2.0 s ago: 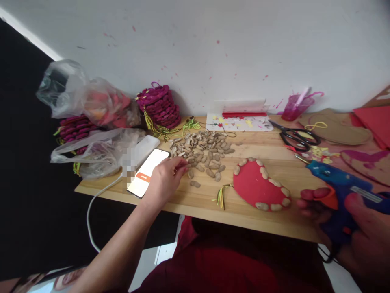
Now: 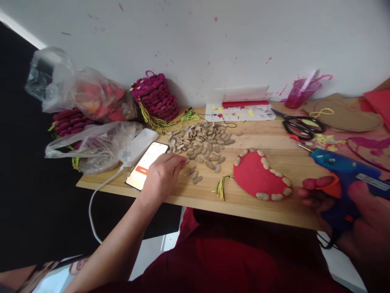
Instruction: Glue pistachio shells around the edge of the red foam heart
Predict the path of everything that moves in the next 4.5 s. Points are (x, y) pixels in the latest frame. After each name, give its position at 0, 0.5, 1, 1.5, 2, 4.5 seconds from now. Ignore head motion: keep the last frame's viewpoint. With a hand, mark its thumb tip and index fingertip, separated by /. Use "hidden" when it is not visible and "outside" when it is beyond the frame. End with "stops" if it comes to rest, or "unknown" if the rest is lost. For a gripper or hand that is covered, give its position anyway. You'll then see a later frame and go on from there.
blue hot glue gun: (349, 174) (348, 172) (351, 173) (354, 174) outside (357, 172)
left hand: (183, 162)/(187, 162) (186, 169)/(189, 164) (188, 170)/(188, 174) (191, 164)/(192, 166) (220, 151)/(221, 154) (191, 157)/(189, 160)

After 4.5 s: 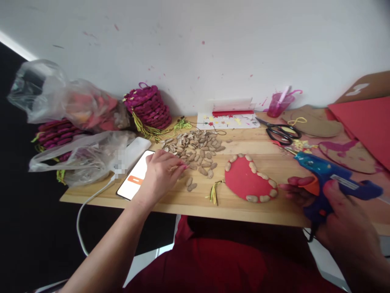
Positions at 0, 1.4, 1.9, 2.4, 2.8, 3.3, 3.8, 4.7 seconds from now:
blue hot glue gun: (326, 173) (324, 173) (318, 173) (316, 172) (316, 171) (316, 174) (312, 182) (317, 186)
red foam heart with tassel: (247, 179) (247, 179) (247, 179) (247, 179) (247, 179) (247, 181) (241, 183) (240, 185)
left hand: (185, 165)/(183, 167) (191, 164)/(191, 163) (192, 165)/(192, 167) (193, 166)/(196, 166) (194, 166)/(195, 168) (192, 166)/(194, 167) (211, 172)/(212, 171) (221, 159)/(222, 161)
right hand: (326, 179)/(307, 181) (313, 180)/(303, 181) (311, 177)/(296, 179) (308, 180)/(297, 181) (308, 178)/(296, 180) (305, 182)/(294, 182) (305, 191)/(290, 192) (312, 192)/(293, 195)

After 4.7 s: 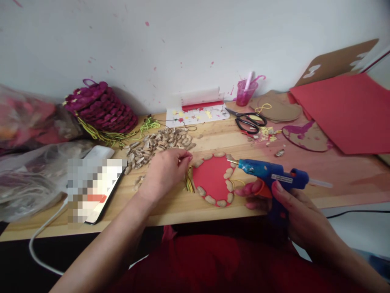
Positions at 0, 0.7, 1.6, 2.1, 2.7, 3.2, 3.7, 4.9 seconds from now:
blue hot glue gun: (274, 175) (273, 174) (274, 173) (276, 173) (277, 176) (276, 185) (275, 191) (273, 190)
beige nut shell: hidden hidden hidden hidden (205, 165) (211, 172) (211, 180) (209, 179)
left hand: (188, 158)/(192, 159) (195, 164)/(196, 164) (197, 162)/(199, 163) (198, 163)/(198, 165) (206, 165)/(204, 165) (213, 176)/(209, 175) (212, 182)/(210, 176) (209, 181)/(208, 175)
right hand: (269, 182)/(255, 186) (269, 179)/(255, 186) (271, 179)/(259, 186) (270, 180)/(258, 187) (271, 183)/(256, 191) (273, 200)/(254, 212) (268, 208)/(254, 221) (266, 205)/(257, 222)

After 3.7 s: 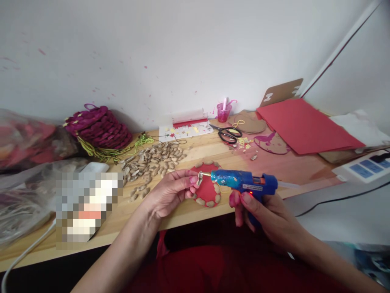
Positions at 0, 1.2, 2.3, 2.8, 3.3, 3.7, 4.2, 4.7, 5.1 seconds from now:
blue hot glue gun: (245, 181) (245, 181) (241, 192) (241, 192) (242, 192) (243, 191) (248, 167) (239, 163) (238, 164)
beige nut shell: (199, 179) (198, 179) (196, 176) (197, 175) (197, 176) (197, 176) (188, 168) stops
left hand: (199, 180)/(199, 177) (198, 179)/(197, 176) (196, 178)/(192, 177) (197, 178)/(194, 177) (196, 178)/(193, 179) (196, 178)/(195, 178) (193, 167)/(189, 166) (188, 169)/(191, 170) (187, 170)/(190, 172)
right hand: (241, 193)/(235, 208) (240, 192)/(237, 209) (236, 206)/(236, 227) (236, 205)/(236, 226) (237, 205)/(238, 226) (237, 204)/(239, 225) (242, 172)/(234, 179) (238, 167)/(229, 172) (236, 167)/(228, 171)

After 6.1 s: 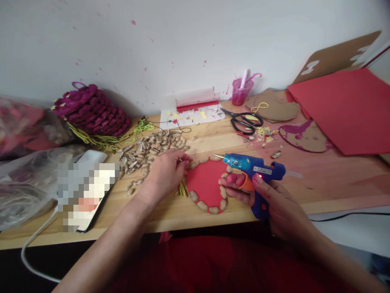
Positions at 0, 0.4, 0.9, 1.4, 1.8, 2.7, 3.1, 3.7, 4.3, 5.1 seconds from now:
beige nut shell: (188, 165) (187, 165) (188, 165) (194, 164) (196, 163) (196, 163) (195, 163) (192, 161) (194, 165) (194, 165)
left hand: (183, 162)/(191, 163) (190, 164)/(193, 166) (191, 165)/(193, 168) (190, 164)/(196, 163) (192, 167)/(201, 166) (191, 170)/(199, 173) (194, 170)/(198, 172) (191, 169)/(198, 167) (191, 168)/(197, 167) (189, 167)/(197, 164)
right hand: (250, 175)/(244, 179) (251, 172)/(239, 176) (250, 172)/(240, 175) (251, 172)/(239, 176) (250, 173)/(240, 175) (250, 173)/(239, 176) stops

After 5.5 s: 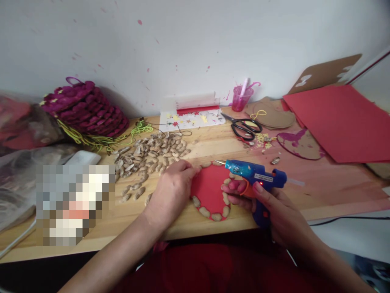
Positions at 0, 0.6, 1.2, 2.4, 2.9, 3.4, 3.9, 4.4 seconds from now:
blue hot glue gun: (257, 175) (257, 175) (257, 177) (269, 179) (297, 189) (282, 187) (315, 175) (263, 193)
red foam heart with tassel: (210, 190) (210, 190) (210, 190) (214, 192) (238, 191) (226, 195) (236, 209) (236, 209)
left hand: (193, 173)/(199, 176) (193, 173)/(199, 175) (184, 167)/(192, 165) (188, 189)/(196, 171) (210, 201)/(217, 179) (174, 184)/(170, 163) (195, 213)/(196, 188) (217, 224)/(218, 202)
right hand: (252, 181)/(240, 182) (251, 182)/(239, 184) (251, 184)/(240, 186) (263, 184)/(252, 189) (288, 194)/(275, 197) (275, 194)/(264, 196) (296, 180)/(282, 183) (236, 230)/(232, 213)

